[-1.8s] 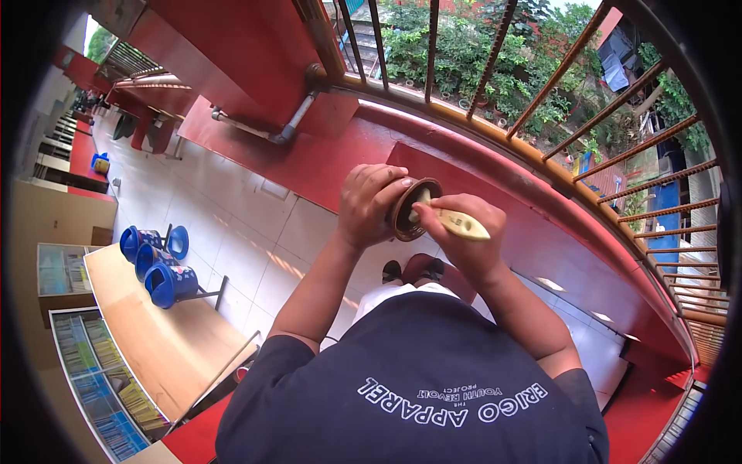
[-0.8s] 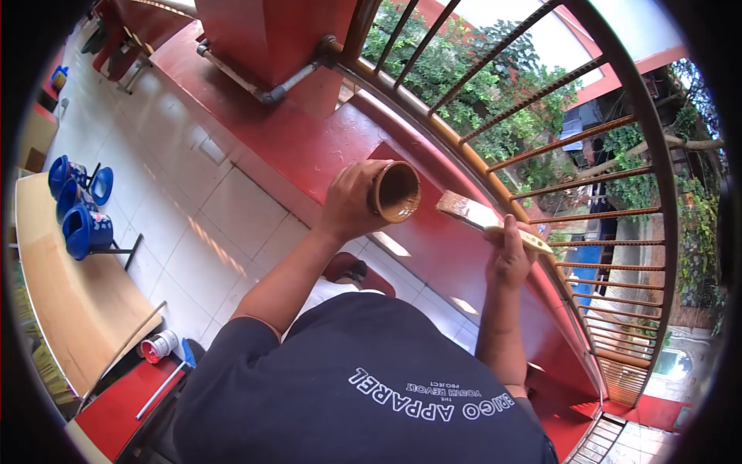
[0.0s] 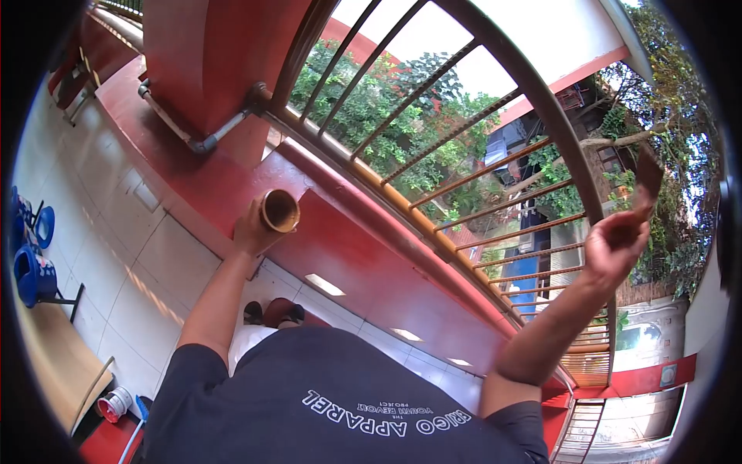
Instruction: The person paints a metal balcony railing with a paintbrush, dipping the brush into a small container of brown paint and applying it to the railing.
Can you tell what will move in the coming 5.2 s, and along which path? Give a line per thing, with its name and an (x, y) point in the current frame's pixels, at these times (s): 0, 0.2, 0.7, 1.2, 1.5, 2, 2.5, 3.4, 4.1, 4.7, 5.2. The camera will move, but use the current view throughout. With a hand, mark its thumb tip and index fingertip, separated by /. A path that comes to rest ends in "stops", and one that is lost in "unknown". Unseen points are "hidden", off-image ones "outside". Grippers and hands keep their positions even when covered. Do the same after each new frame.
small round brown paint cup: (278, 212) (274, 211) (268, 213) (266, 222) (266, 222) (266, 223) (263, 224) (261, 229) (262, 228) (263, 227) (266, 223)
paintbrush with pale yellow handle: (643, 200) (657, 136) (570, 65) (457, 94) (469, 93) (447, 90) (474, 86) (525, 91) (506, 81) (525, 92) (459, 101)
left hand: (290, 231)/(269, 192) (290, 229)/(266, 190) (288, 230)/(259, 192) (285, 241)/(254, 201) (285, 241)/(254, 202) (286, 241)/(256, 203) (284, 240)/(252, 203) (279, 245)/(248, 209) (279, 243)/(248, 208) (280, 244)/(249, 207) (283, 239)/(256, 202)
right hand: (643, 222)/(639, 217) (669, 146)/(665, 144) (551, 58)/(548, 62) (447, 75)/(458, 85) (452, 74)/(468, 83) (435, 76)/(451, 80) (459, 72)/(474, 72) (502, 43)/(512, 54) (492, 48)/(501, 59) (499, 37)/(508, 50) (445, 82)/(466, 95)

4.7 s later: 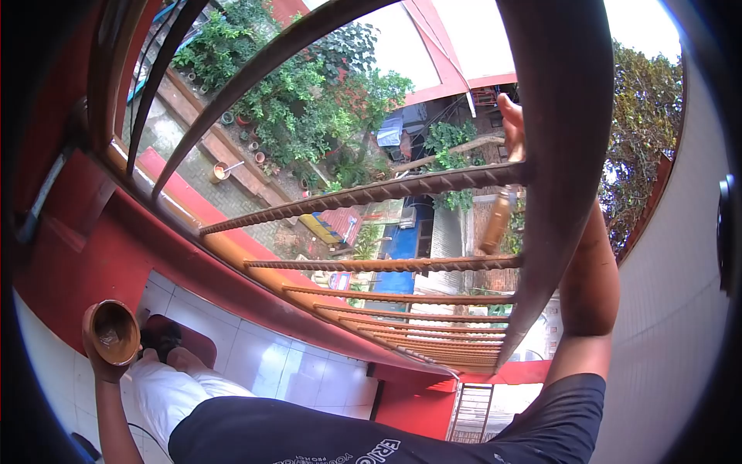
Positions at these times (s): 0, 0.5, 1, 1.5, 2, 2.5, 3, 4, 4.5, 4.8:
small round brown paint cup: (114, 333) (116, 334) (117, 334) (116, 332) (111, 328) (164, 331) (173, 305) (170, 299) (171, 294) (172, 292)
paintbrush with pale yellow handle: (506, 197) (389, 180) (358, 188) (618, 184) (497, 368) (319, 306) (282, 211) (319, 178) (336, 199) (315, 208)
left hand: (138, 350)/(92, 307) (140, 349)/(97, 307) (143, 350)/(95, 308) (142, 347)/(97, 306) (140, 343)/(93, 307) (180, 340)/(161, 313) (186, 314)/(172, 281) (181, 312)/(171, 272) stops
right hand: (508, 88)/(510, 113) (376, 138)/(403, 165) (344, 146)/(371, 168) (631, 179)/(616, 173) (533, 391)/(529, 384) (311, 294)/(321, 298) (306, 211)/(300, 203) (305, 151)/(323, 159) (320, 163)/(336, 170) (303, 172)/(319, 174)

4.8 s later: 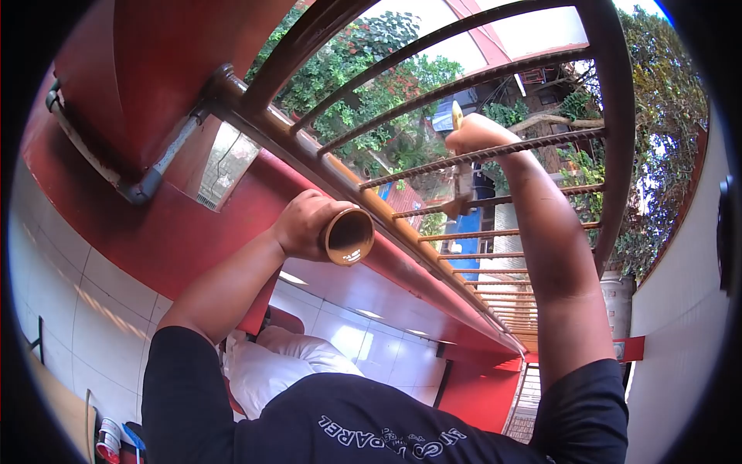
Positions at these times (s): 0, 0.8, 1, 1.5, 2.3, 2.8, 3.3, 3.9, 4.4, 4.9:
small round brown paint cup: (345, 235) (346, 230) (346, 230) (345, 227) (348, 233) (346, 221) (346, 218) (347, 223) (342, 214) (346, 222)
paintbrush with pale yellow handle: (461, 166) (490, 127) (486, 141) (476, 255) (384, 256) (402, 264) (462, 251) (458, 239) (412, 269) (440, 250)
left hand: (348, 252)/(355, 210) (351, 256)/(355, 203) (353, 256)/(356, 203) (351, 252)/(351, 198) (356, 245)/(354, 204) (351, 233)/(350, 191) (353, 232)/(350, 190) (354, 244)/(351, 195) stops
right hand: (453, 139)/(461, 142) (501, 108)/(496, 115) (501, 129)/(497, 130) (499, 271)/(496, 266) (366, 245)/(381, 248) (406, 253)/(412, 264) (495, 243)/(472, 253) (490, 237)/(471, 241) (434, 266)/(427, 267) (464, 246)/(455, 249)

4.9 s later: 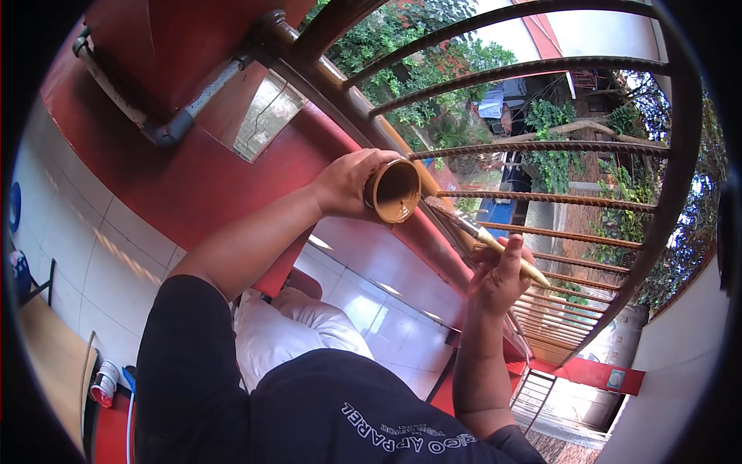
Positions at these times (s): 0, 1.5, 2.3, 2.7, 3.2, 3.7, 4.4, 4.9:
paintbrush with pale yellow handle: (487, 239) (443, 233) (516, 257) (523, 193) (505, 131) (478, 137) (484, 132) (504, 142)
left hand: (394, 220)/(403, 160) (390, 210)/(401, 162) (393, 206)/(403, 162) (390, 206)/(400, 162) stops
right hand: (514, 240)/(503, 241) (450, 243)/(449, 234) (534, 261)/(529, 267) (524, 183)/(529, 188) (515, 118)/(519, 124) (476, 137)/(476, 128) (483, 120)/(486, 113) (497, 137)/(499, 129)

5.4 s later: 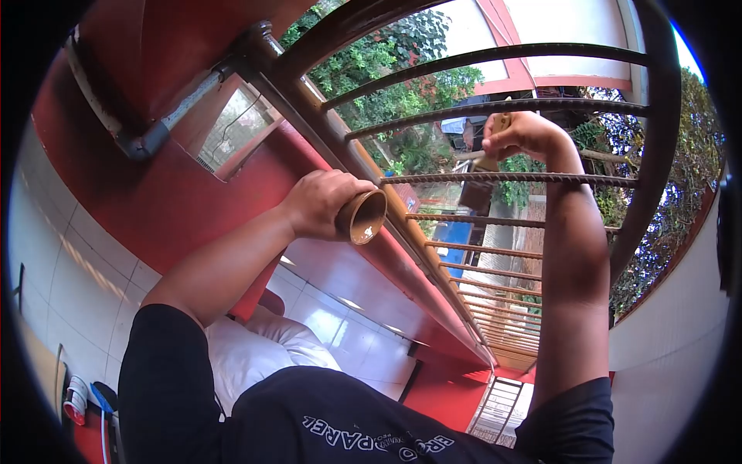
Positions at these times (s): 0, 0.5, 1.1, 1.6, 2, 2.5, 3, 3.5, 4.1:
paintbrush with pale yellow handle: (487, 162) (498, 171) (519, 167) (506, 163) (513, 168) (461, 168) (467, 162) (436, 165) (480, 179)
right hand: (482, 146)/(486, 141) (493, 167)/(494, 161) (515, 150)/(518, 144) (502, 145)/(505, 143) (503, 145)/(508, 142) (459, 164)/(461, 160) (465, 150)/(464, 146) (436, 166)/(435, 162) (479, 180)/(477, 177)

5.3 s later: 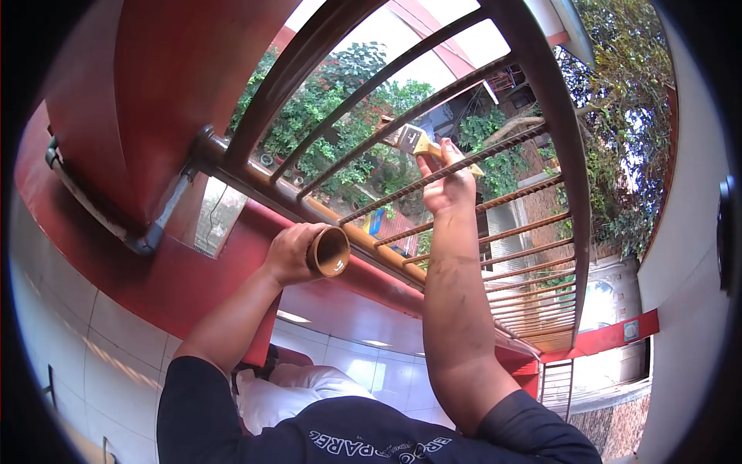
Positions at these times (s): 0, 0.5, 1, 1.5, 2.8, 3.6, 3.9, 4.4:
small round brown paint cup: (328, 252) (328, 254) (330, 256) (400, 313) (413, 340) (457, 345) (459, 352) (451, 359)
paintbrush with pale yellow handle: (430, 148) (448, 229) (440, 341) (473, 334) (499, 359) (502, 361) (497, 360) (503, 362)
left hand: (335, 267)/(331, 228) (335, 270)/(331, 231) (334, 264)/(334, 233) (408, 327)/(406, 290) (418, 363)/(408, 311) (447, 352)/(471, 329) (450, 357)/(472, 334) (441, 364)/(468, 341)
right hand: (446, 141)/(444, 140) (455, 239)/(459, 235) (434, 350)/(445, 343) (474, 336)/(478, 333) (503, 363)/(504, 358) (497, 365)/(505, 358) (493, 365)/(497, 358) (498, 366)/(502, 364)

